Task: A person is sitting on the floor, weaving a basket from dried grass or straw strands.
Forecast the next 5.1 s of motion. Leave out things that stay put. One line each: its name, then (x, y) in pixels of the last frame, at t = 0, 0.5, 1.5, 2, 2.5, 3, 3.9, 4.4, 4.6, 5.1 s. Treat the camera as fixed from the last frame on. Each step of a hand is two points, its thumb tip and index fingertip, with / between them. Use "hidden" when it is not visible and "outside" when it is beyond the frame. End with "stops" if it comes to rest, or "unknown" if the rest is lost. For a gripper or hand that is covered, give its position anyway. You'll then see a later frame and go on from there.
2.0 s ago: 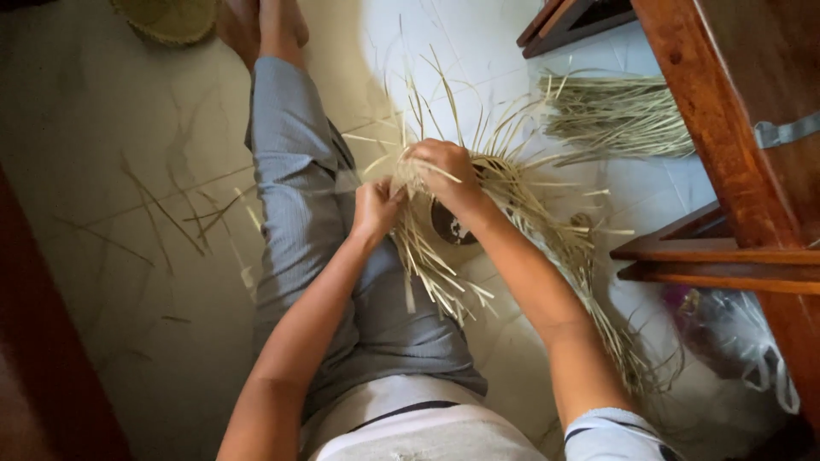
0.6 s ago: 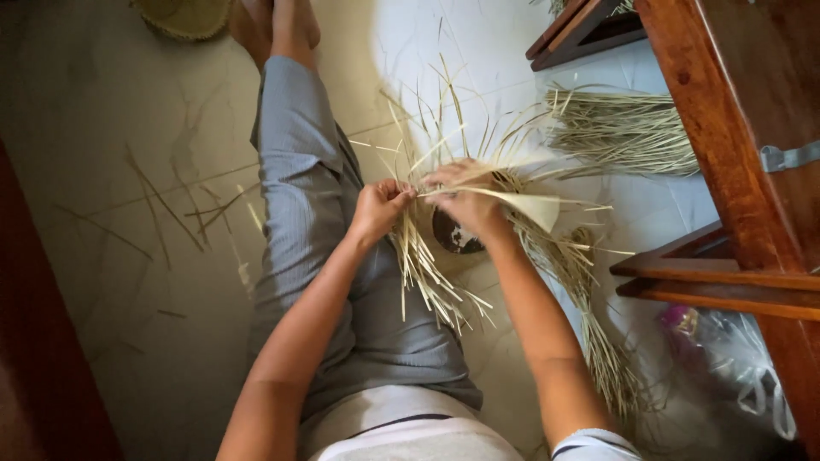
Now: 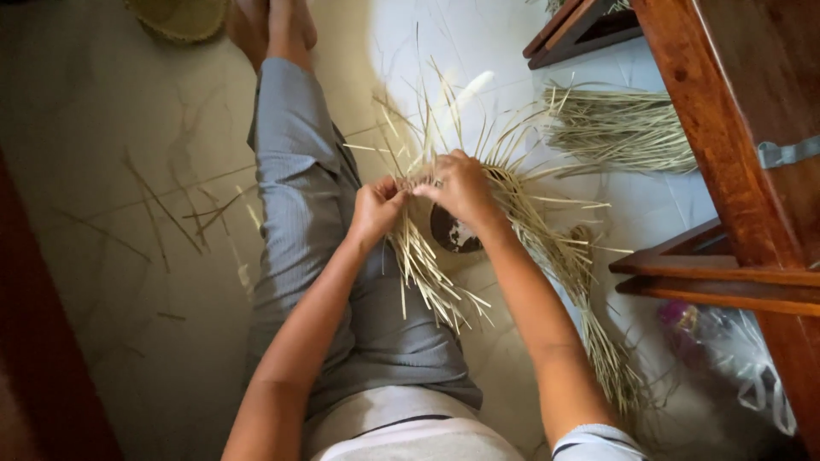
left hand: (408, 197)/(407, 198) (409, 194)/(411, 197) (423, 193)/(417, 199) (420, 193)/(415, 197) (430, 192)/(415, 202) (431, 196)/(424, 198) (436, 195)/(428, 200) (437, 192)/(422, 196) (437, 193)/(431, 194) (441, 193)/(434, 193)
right hand: (414, 190)/(421, 177) (419, 190)/(430, 190) (428, 179)/(428, 179) (428, 187)/(443, 184) (424, 181)/(434, 178) (437, 174)/(447, 176) (455, 146)/(467, 143) (443, 192)/(442, 194) (449, 166)/(450, 172) (448, 184)/(456, 186)

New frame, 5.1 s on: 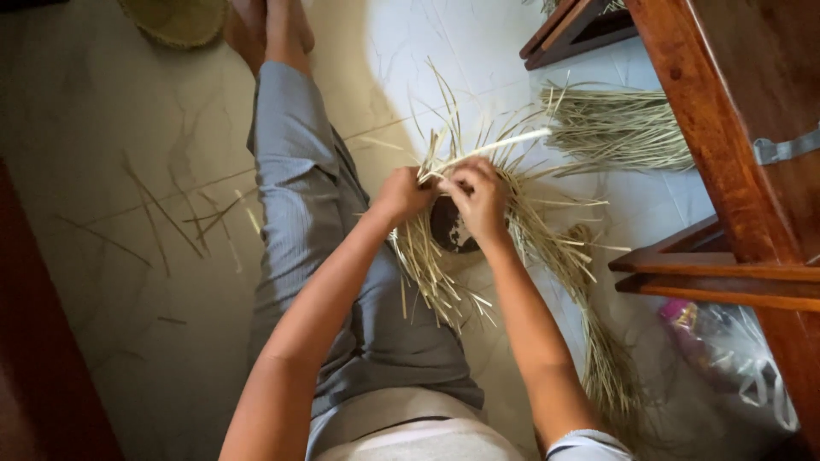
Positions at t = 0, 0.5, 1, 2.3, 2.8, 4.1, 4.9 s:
left hand: (435, 192)/(427, 192) (435, 192)/(428, 192) (437, 190)/(428, 190) (435, 181)/(425, 170) (414, 153)/(415, 159) (414, 213)/(421, 218) (430, 195)/(436, 186)
right hand: (441, 183)/(450, 184) (456, 199)/(456, 193) (452, 201)/(453, 197) (445, 182)/(446, 177) (409, 203)/(405, 202) (433, 185)/(435, 181) (435, 183)/(440, 183)

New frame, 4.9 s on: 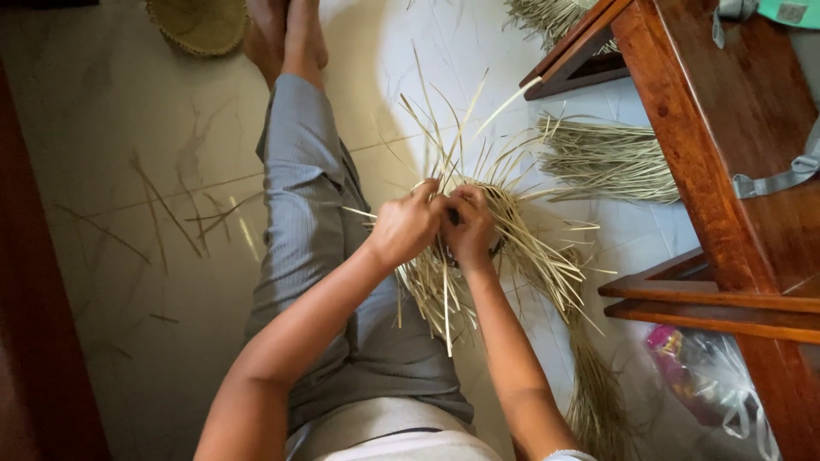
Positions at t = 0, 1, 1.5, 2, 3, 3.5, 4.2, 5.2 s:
partly woven straw basket: (456, 225) (470, 226) (472, 226) (474, 226) (462, 226) (465, 229) (446, 228) (440, 230)
left hand: (434, 215)/(439, 206) (464, 206)/(464, 203) (462, 206)/(462, 207) (459, 214)/(457, 213) (376, 231)/(378, 230) (408, 218)/(407, 215) (391, 207)/(395, 205) (391, 207)/(391, 204)
right hand: (437, 205)/(443, 204) (481, 196)/(480, 194) (480, 195)/(480, 195) (602, 148)/(601, 149) (423, 238)/(421, 237) (379, 251)/(378, 248) (411, 206)/(407, 195) (390, 206)/(402, 203)

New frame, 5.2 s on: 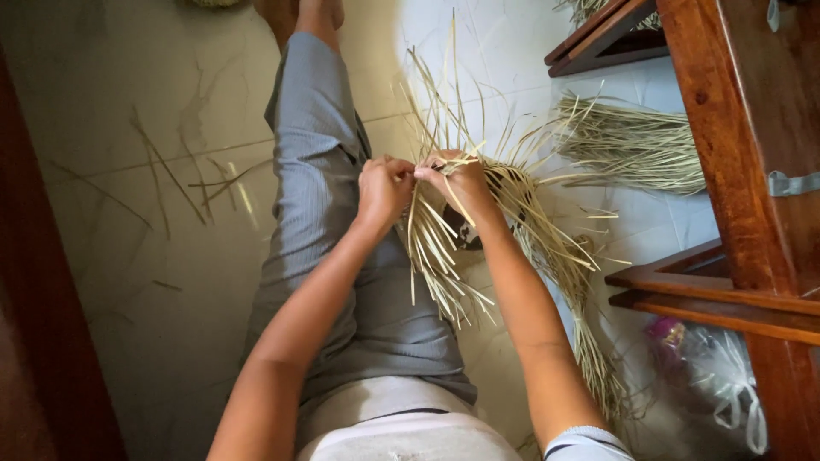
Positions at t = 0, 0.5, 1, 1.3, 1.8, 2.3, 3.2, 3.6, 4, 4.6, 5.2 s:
partly woven straw basket: (461, 205) (474, 207) (477, 206) (481, 207) (474, 207) (473, 206) (473, 206) (475, 210) stops
left hand: (410, 179)/(411, 175) (415, 186)/(416, 180) (420, 184)/(423, 188) (420, 185)/(422, 185) (419, 187)/(421, 182) (421, 189)/(422, 183) (427, 197)/(425, 183) (426, 197)/(425, 190) (426, 196)/(431, 193) stops
right hand: (413, 177)/(425, 174) (421, 174)/(431, 174) (432, 197)/(428, 194) (427, 194)/(422, 192) (432, 181)/(431, 169) (430, 164)/(428, 159) (433, 177)/(434, 174) (437, 162)/(448, 147) (438, 187)/(440, 183) (435, 186)/(439, 178) (447, 173)/(451, 168)

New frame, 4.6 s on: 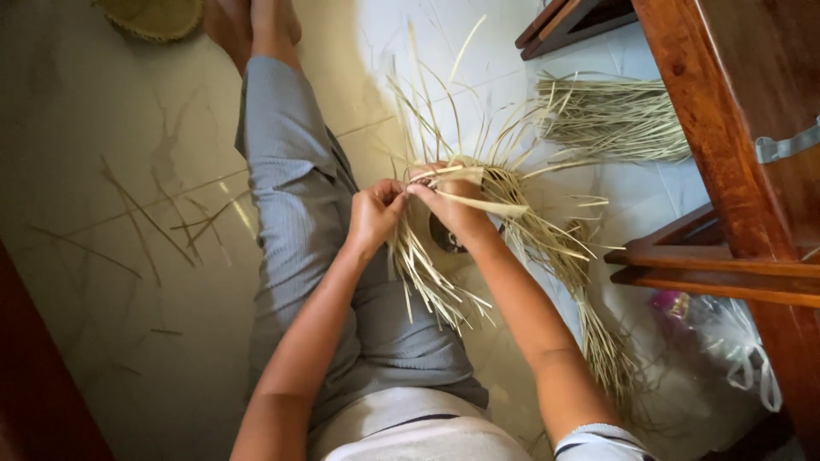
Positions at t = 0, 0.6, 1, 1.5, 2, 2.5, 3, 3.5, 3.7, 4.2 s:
right hand: (408, 189)/(410, 180) (417, 175)/(420, 169) (422, 187)/(423, 184) (421, 191)/(420, 188) (422, 173)/(439, 152) (423, 191)/(427, 188) (423, 189)/(423, 188) (431, 195)/(430, 195) (426, 182)/(426, 178) (429, 187)/(432, 190)

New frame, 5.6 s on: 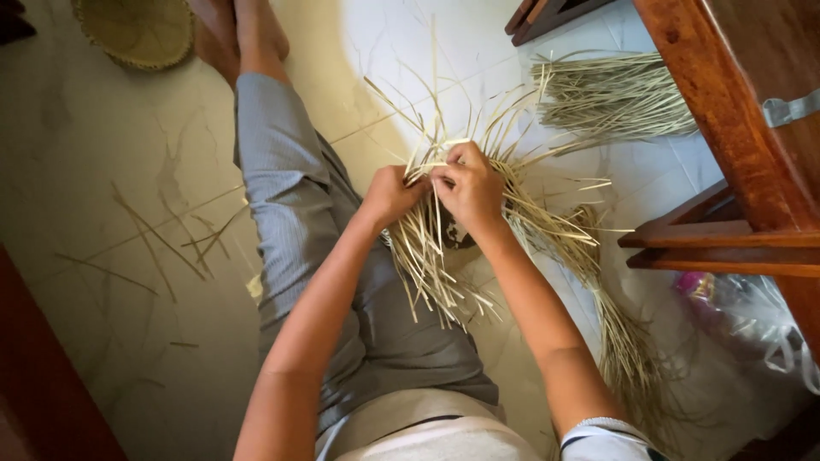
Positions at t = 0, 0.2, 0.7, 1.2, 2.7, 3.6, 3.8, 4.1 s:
left hand: (427, 190)/(422, 189) (429, 190)/(422, 189) (433, 187)/(424, 187) (430, 187)/(421, 187) (435, 180)/(419, 163) (415, 172)/(393, 165) (398, 176)/(377, 161) (312, 159)/(327, 154)
right hand: (436, 177)/(438, 175) (440, 165)/(445, 161) (442, 169)/(448, 164) (454, 192)/(452, 190) (542, 123)/(541, 120) (484, 134)/(462, 147) (529, 147)/(520, 155) (591, 241)/(606, 238)

